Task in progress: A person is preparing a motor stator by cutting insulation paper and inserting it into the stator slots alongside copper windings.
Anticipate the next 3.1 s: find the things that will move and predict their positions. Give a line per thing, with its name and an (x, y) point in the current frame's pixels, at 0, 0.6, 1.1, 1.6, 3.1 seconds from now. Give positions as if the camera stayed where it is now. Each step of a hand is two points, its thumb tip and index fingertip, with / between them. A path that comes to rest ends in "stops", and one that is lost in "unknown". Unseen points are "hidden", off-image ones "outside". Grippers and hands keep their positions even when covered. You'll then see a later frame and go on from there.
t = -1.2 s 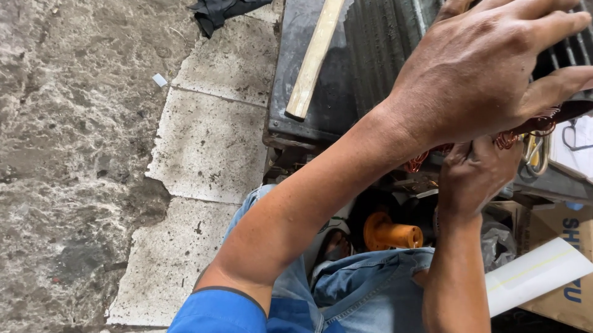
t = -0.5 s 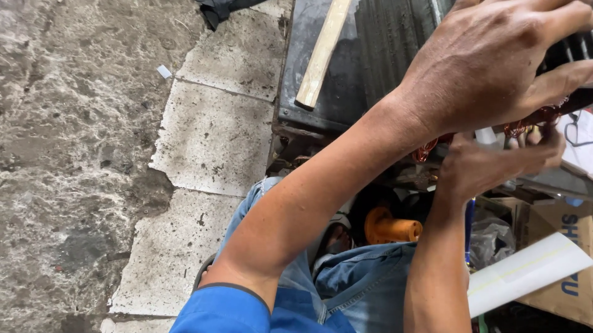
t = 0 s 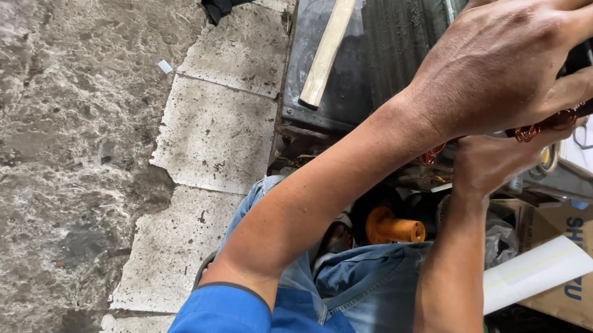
left hand: outside/(583, 41) (528, 199)/(533, 169) (464, 161)/(487, 124) (471, 146)/(492, 141) (465, 165)/(477, 149)
right hand: (486, 94)/(566, 103) (552, 162)/(565, 135) (490, 117)/(490, 131) (490, 129)/(484, 142) (501, 121)/(499, 146)

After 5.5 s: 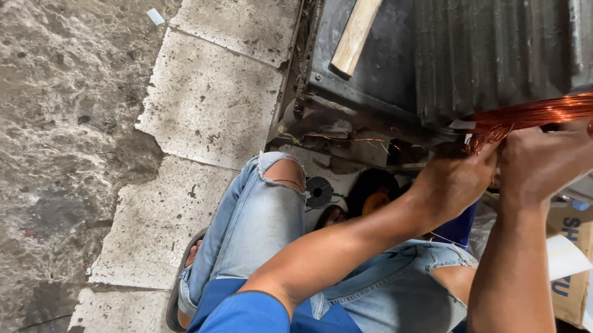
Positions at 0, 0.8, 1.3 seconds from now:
right hand: (553, 137)/(556, 143) (529, 124)/(537, 142) (540, 125)/(559, 115)

